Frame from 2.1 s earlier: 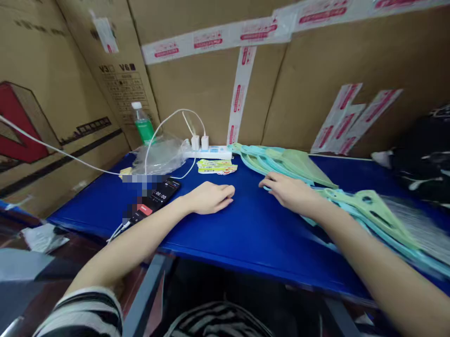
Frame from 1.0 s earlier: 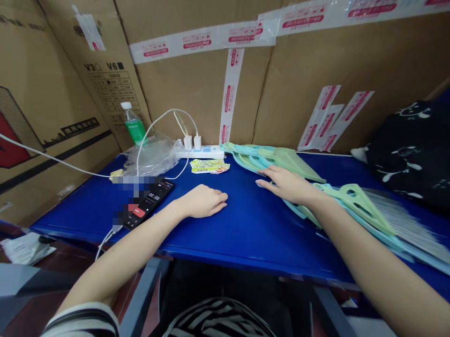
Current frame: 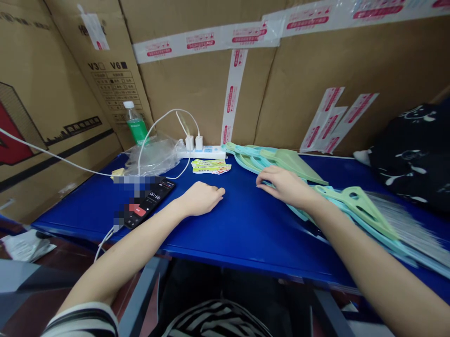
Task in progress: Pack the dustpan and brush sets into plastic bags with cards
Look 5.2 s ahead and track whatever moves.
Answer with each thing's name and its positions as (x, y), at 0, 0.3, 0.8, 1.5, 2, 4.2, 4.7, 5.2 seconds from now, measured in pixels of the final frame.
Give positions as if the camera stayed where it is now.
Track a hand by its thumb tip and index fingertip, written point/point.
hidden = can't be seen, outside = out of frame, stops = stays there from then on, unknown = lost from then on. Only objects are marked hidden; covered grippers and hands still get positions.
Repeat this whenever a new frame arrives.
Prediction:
left hand: (221, 198)/(215, 199) (217, 196)/(216, 196) (216, 196)/(212, 198) (209, 194)/(213, 194) (208, 191)/(210, 191) stops
right hand: (257, 184)/(257, 189) (252, 186)/(255, 193) (258, 184)/(247, 188) (252, 188)/(254, 195) (250, 190)/(255, 196) unknown

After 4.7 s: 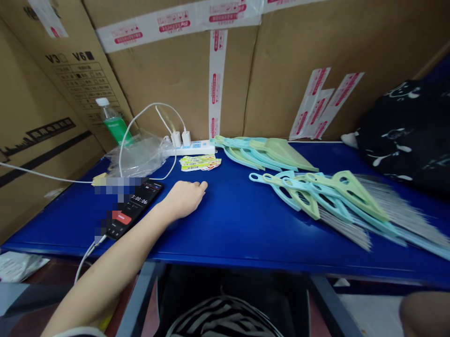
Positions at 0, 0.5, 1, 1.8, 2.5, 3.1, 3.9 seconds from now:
green plastic dustpan: (281, 153) (281, 153) (281, 153) (283, 150) (239, 158) (238, 222) (238, 223)
green brush with grey bristles: (366, 195) (366, 195) (366, 195) (367, 192) (352, 189) (271, 200) (244, 224)
left hand: (202, 193)/(200, 192) (201, 192)/(200, 191) (203, 189)/(202, 190) (264, 148)/(268, 146) (207, 158)/(215, 148) (201, 208)/(208, 193) (199, 210)/(198, 188)

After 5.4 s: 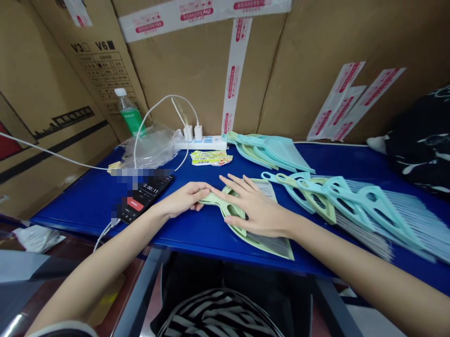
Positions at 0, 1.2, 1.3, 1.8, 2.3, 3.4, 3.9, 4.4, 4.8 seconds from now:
green plastic dustpan: (250, 217) (242, 215) stops
yellow printed label card: (213, 159) (213, 159) (213, 159) (213, 159) (213, 159) (213, 158) (222, 161) (254, 175) (261, 197)
left hand: (216, 192)/(216, 197) (199, 188)/(209, 196) (194, 188)/(207, 194) (199, 190)/(205, 196) (209, 210)/(212, 196) (206, 206)/(212, 195) stops

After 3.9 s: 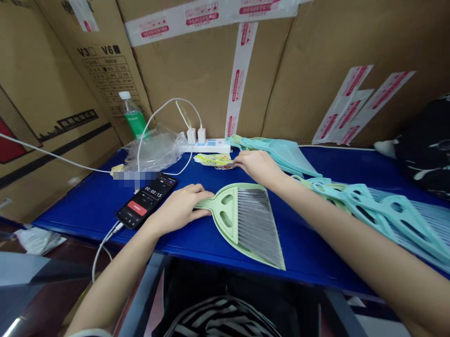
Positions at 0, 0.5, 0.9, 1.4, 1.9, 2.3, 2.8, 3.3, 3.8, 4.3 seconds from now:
yellow printed label card: (228, 166) (262, 182) (270, 206) (259, 218) stops
right hand: (237, 164)/(233, 167) (262, 188)/(248, 185) (262, 213)/(245, 205) (259, 233)/(251, 194) (260, 236)/(246, 191) (256, 235)/(245, 191) (254, 231)/(244, 189) (253, 232)/(243, 191) (250, 215)/(244, 184) (249, 182)/(244, 189)

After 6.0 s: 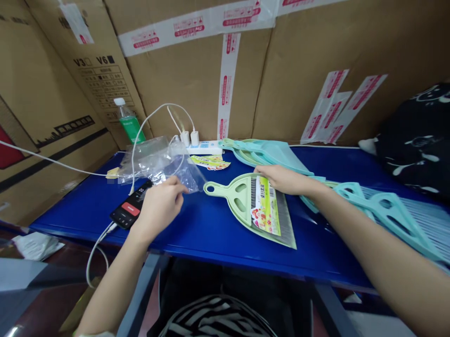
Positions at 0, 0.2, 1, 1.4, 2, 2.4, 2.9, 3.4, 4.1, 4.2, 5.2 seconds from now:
green plastic dustpan: (257, 205) (269, 203) (271, 207) (278, 212) (276, 218) (266, 215) (258, 214) (254, 219) (256, 210) stops
green brush with grey bristles: (250, 201) (260, 198) (261, 201) (267, 206) (265, 213) (255, 209) (247, 206) (243, 211) (247, 203) stops
yellow printed label card: (266, 206) (279, 204) (280, 207) (288, 212) (286, 218) (273, 215) (263, 212) (260, 218) (262, 208) stops
clear plastic bag: (176, 174) (180, 184) (195, 203) (198, 204) (194, 194) (196, 198) (195, 194) (202, 196) (209, 198) stops
left hand: (177, 192)/(186, 194) (179, 210)/(195, 206) (214, 225)/(226, 219) (215, 228)/(224, 222) (206, 210)/(218, 207) (204, 213)/(220, 215) (206, 216)/(225, 222) (210, 208)/(221, 215) (177, 189)/(189, 177) (179, 190)/(191, 179) (156, 202)/(158, 183)
right hand: (265, 179)/(259, 183) (268, 174)/(266, 178) (270, 175)/(270, 181) (281, 182)/(278, 185) (277, 186)/(275, 190) (270, 181)/(266, 187) (262, 177)/(260, 186) (259, 180)/(257, 189) (267, 180)/(261, 186) (267, 180)/(262, 186) (262, 180)/(260, 188)

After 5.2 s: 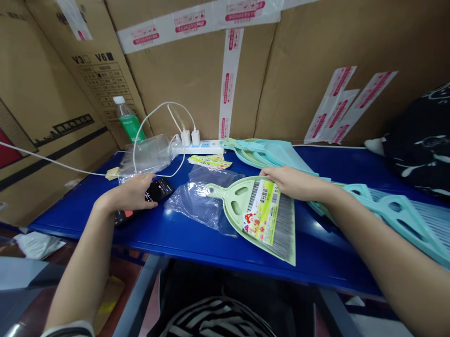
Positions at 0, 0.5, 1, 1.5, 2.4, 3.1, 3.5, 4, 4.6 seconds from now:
green plastic dustpan: (258, 213) (258, 214) (258, 213) (254, 213) (241, 214) (230, 211) (227, 204) (223, 203) (220, 206)
green brush with grey bristles: (248, 207) (248, 207) (248, 207) (245, 207) (233, 208) (221, 205) (220, 201) (216, 199) (213, 200)
yellow printed label card: (263, 213) (263, 213) (263, 212) (260, 212) (248, 215) (236, 211) (233, 205) (228, 203) (223, 208)
clear plastic bag: (207, 199) (207, 199) (207, 199) (205, 198) (209, 206) (211, 209) (213, 205) (221, 206) (225, 215)
left hand: (156, 202)/(158, 183) (140, 206)/(167, 198) (155, 196)/(178, 185) (180, 180)/(190, 185) (193, 184)/(189, 181) (182, 186)/(186, 181) (179, 184)/(184, 182) (175, 183)/(181, 182) (176, 176)/(179, 176)
right hand: (265, 181)/(262, 189) (265, 180)/(263, 188) (264, 179)/(263, 187) (261, 177)/(261, 187) (251, 179)/(246, 185) (244, 179)/(241, 183) (245, 182)/(238, 174) (246, 184)/(241, 175) (257, 194)/(248, 186)

